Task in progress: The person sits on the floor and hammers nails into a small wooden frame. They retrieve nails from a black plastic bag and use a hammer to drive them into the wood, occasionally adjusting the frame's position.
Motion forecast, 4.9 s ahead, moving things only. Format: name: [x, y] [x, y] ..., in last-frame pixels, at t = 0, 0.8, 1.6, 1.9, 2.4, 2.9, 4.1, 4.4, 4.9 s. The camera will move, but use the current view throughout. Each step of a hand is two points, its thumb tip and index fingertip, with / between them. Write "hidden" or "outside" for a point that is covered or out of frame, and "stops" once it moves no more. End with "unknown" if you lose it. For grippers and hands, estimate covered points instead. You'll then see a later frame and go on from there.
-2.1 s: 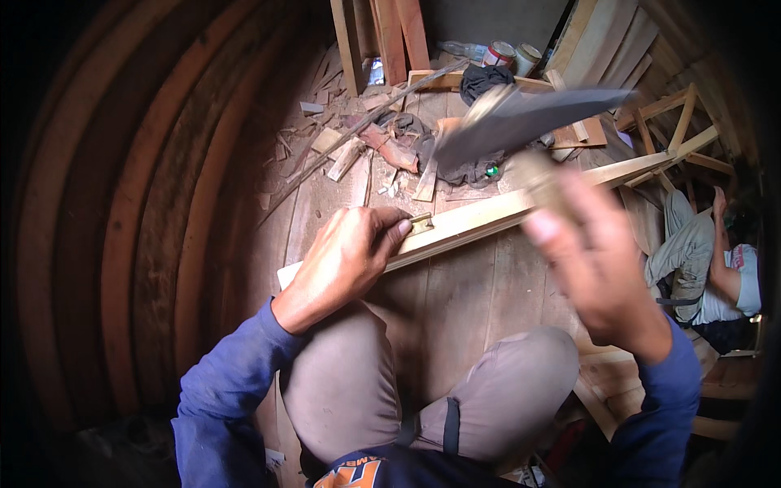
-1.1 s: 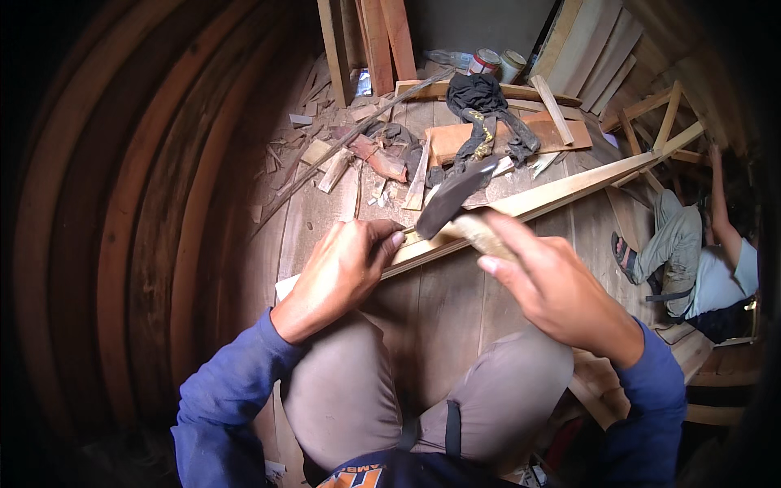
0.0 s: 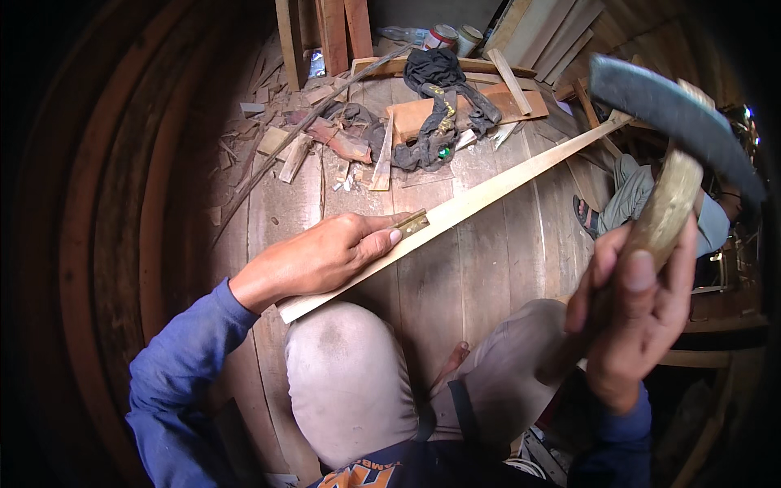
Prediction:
hammer with wooden handle: [677, 171] [639, 192] [467, 228] [574, 196] [476, 221] [543, 196] [488, 301] [478, 294] [480, 296]
wooden window frame with glass pane: [488, 193] [485, 194] [505, 187] [484, 197] [503, 185] [471, 200] [506, 188] [486, 178] [447, 154]
left hand: [400, 233]/[397, 236] [402, 233]/[398, 241] [403, 231]/[398, 238] [399, 236]/[396, 242] [399, 235]/[393, 244] [399, 235]/[393, 243] [369, 211]/[326, 239] [335, 199]/[306, 229] [254, 217]/[228, 215]
right hand: [589, 259]/[589, 185] [539, 278]/[567, 196] [511, 288]/[519, 220] [512, 283]/[536, 207] [499, 281]/[505, 211] [510, 281]/[521, 212] [484, 319]/[491, 306] [478, 303]/[485, 292] [553, 257]/[552, 256]

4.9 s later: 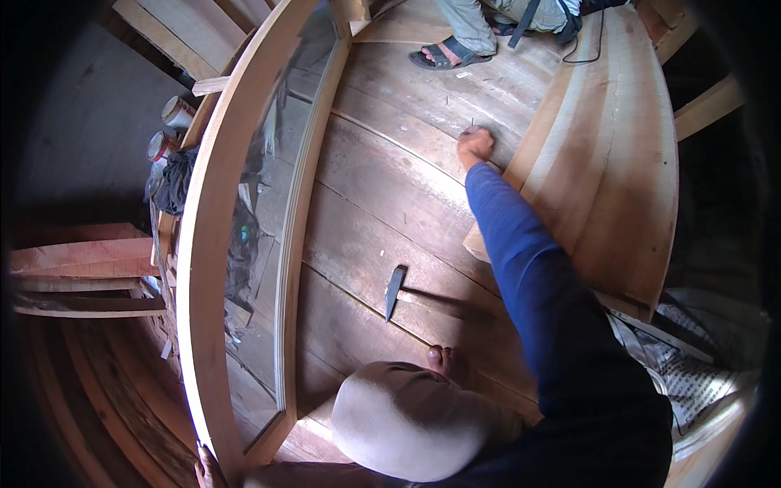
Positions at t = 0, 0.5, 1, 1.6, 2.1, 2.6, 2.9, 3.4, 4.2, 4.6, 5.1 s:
wooden window frame with glass pane: [254, 220] [247, 222] [237, 230] [246, 230] [253, 266] [216, 367] [177, 399] [219, 446] [217, 422] [192, 416] [200, 431]
left hand: [204, 451]/[204, 449] [202, 449]/[202, 449] [199, 449]/[201, 449] [206, 454]/[208, 449] [217, 449]/[228, 456] [219, 444]/[232, 435] [235, 461]/[224, 428] outside/[233, 467] [245, 450]/[244, 435] outside/[204, 445] [256, 486]/[212, 457]
right hand: [465, 133]/[464, 132] [461, 112]/[463, 111] [470, 108]/[478, 111] [474, 125]/[477, 127] [484, 114]/[489, 105] [222, 170]/[213, 153] [219, 438]/[205, 417] [216, 442]/[224, 407] [193, 414]/[221, 411] [196, 416]/[217, 407] [191, 410]/[205, 397]

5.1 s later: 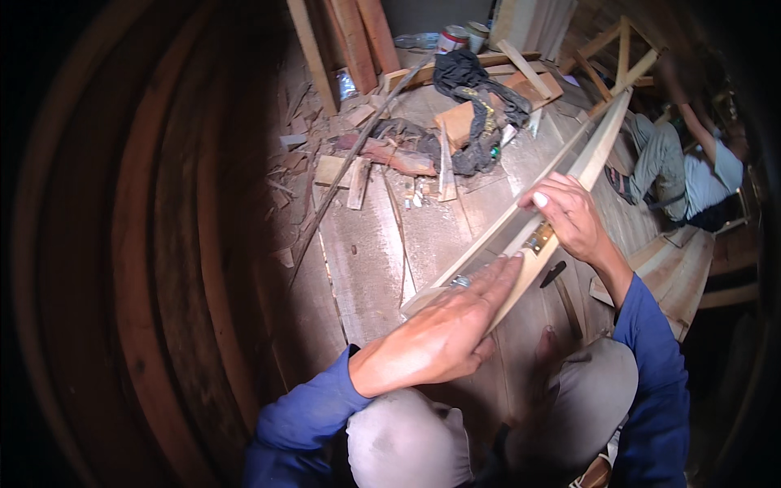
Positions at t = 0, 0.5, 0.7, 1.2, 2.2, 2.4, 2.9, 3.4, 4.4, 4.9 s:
wooden window frame with glass pane: [537, 220] [565, 208] [581, 207] [577, 192] [555, 156] [574, 143] [612, 139] [623, 147] stops
left hand: [482, 338]/[514, 255] [470, 330]/[505, 247] [471, 329]/[510, 245] [485, 296]/[486, 216] [475, 239]/[439, 199] [455, 231]/[429, 211] [512, 220]/[485, 198] [537, 225]/[511, 201] [549, 228]/[523, 201] [550, 231]/[524, 203]
right hand: [540, 198]/[532, 205] [641, 195]/[623, 175] [629, 207]/[622, 191] [617, 257]/[615, 238] [630, 319]/[624, 310] [672, 341]/[664, 334] unknown

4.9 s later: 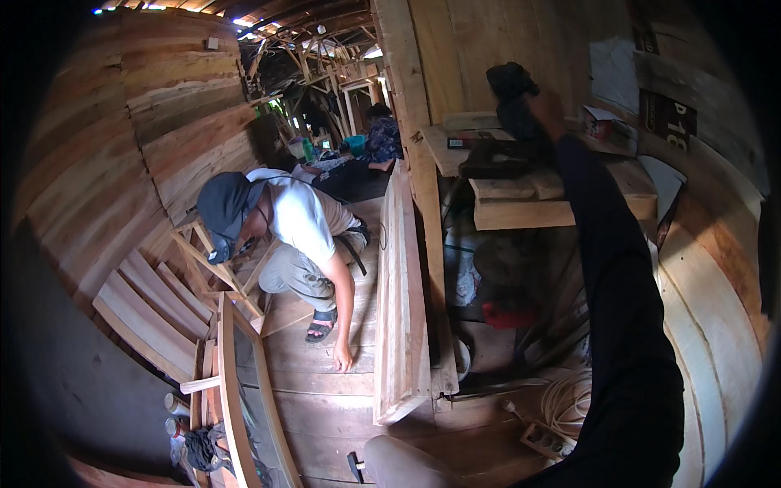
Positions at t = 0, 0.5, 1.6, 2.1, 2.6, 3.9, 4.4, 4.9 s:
wooden window frame with glass pane: [250, 396] [253, 402] [269, 428] [262, 444] [271, 453] [267, 467] [272, 468] [272, 474]
black plastic bag of nails: [515, 100] [537, 89] [538, 82] hidden hidden [338, 425] [343, 428] [354, 427]
right hand: [524, 98]/[535, 94] [548, 56]/[557, 59] [538, 13]/[540, 11] unknown

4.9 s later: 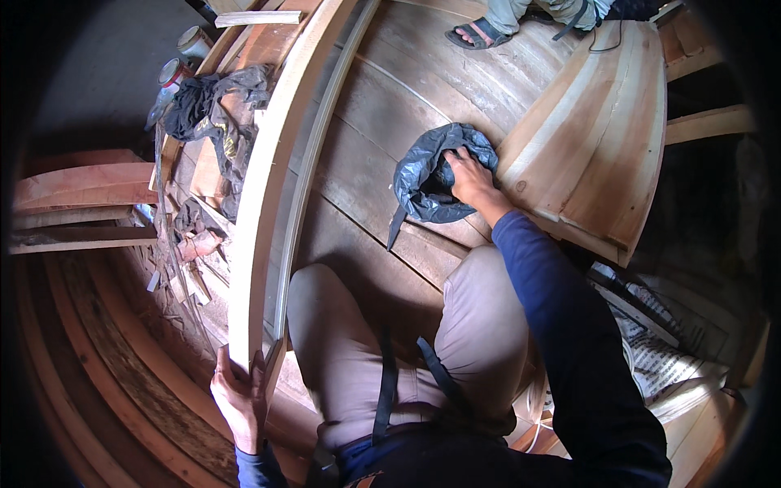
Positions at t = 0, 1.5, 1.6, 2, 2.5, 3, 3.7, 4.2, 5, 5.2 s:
wooden window frame with glass pane: [281, 183] [274, 185] [275, 184] [290, 179] [282, 187] [274, 194] [270, 199] [271, 194] stops
black plastic bag of nails: [439, 173] [438, 161] [439, 159] [421, 175] [415, 180] [409, 177] [410, 178] [409, 178] [416, 179] [416, 179]
left hand: [257, 354]/[240, 358] [244, 357]/[211, 345] [244, 357]/[213, 345] [264, 361]/[249, 362] [259, 362]/[245, 362] [250, 357]/[233, 366] [245, 359]/[209, 349] [248, 359]/[233, 368] [248, 360]/[218, 353] [247, 357]/[230, 366]
right hand: [453, 187]/[445, 154] [473, 152]/[464, 142] [475, 151]/[471, 146] [399, 179]/[400, 159] [465, 186]/[458, 152] [468, 209]/[453, 161] [467, 161]/[461, 156] [468, 163]/[468, 159] [459, 174]/[455, 166] [455, 177]/[450, 166]

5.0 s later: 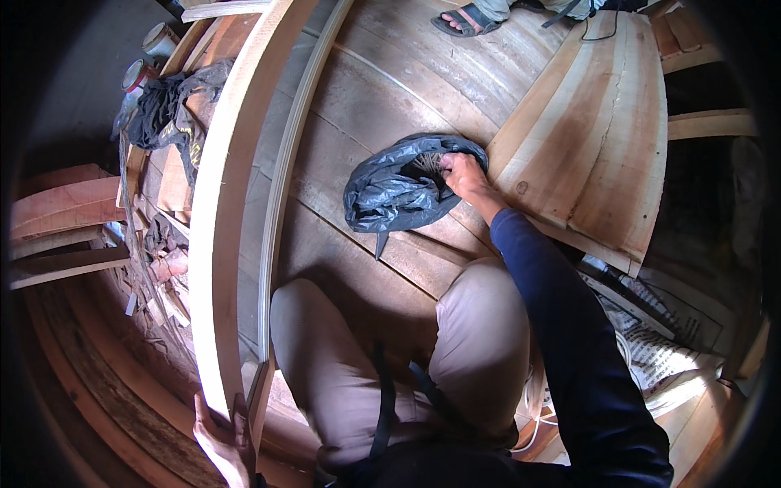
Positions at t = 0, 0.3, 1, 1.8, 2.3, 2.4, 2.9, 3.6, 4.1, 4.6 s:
wooden window frame with glass pane: [246, 201] [243, 204] [245, 205] [245, 201] [246, 197] [247, 193] [252, 191] [250, 177] [256, 159] [257, 157]
small metal nail: hidden hidden [455, 165] [452, 163] [445, 165] [447, 164] [453, 150] [459, 126] [456, 58] [461, 33]
left hand: [236, 399]/[204, 392] [235, 396]/[219, 405] [235, 396]/[220, 405] [236, 396]/[200, 387] [232, 394]/[214, 395] [232, 393]/[214, 395] [233, 394]/[217, 402] [226, 398]/[188, 387] [231, 395]/[192, 384] [231, 396]/[193, 382]
right hand: [446, 170]/[442, 161] [442, 174]/[436, 161] [454, 163]/[454, 163] [458, 165]/[454, 163] [451, 169]/[450, 168] [453, 169]/[451, 167] [459, 158]/[453, 155] [463, 139]/[451, 135] [456, 68]/[445, 66] [461, 37]/[451, 40]

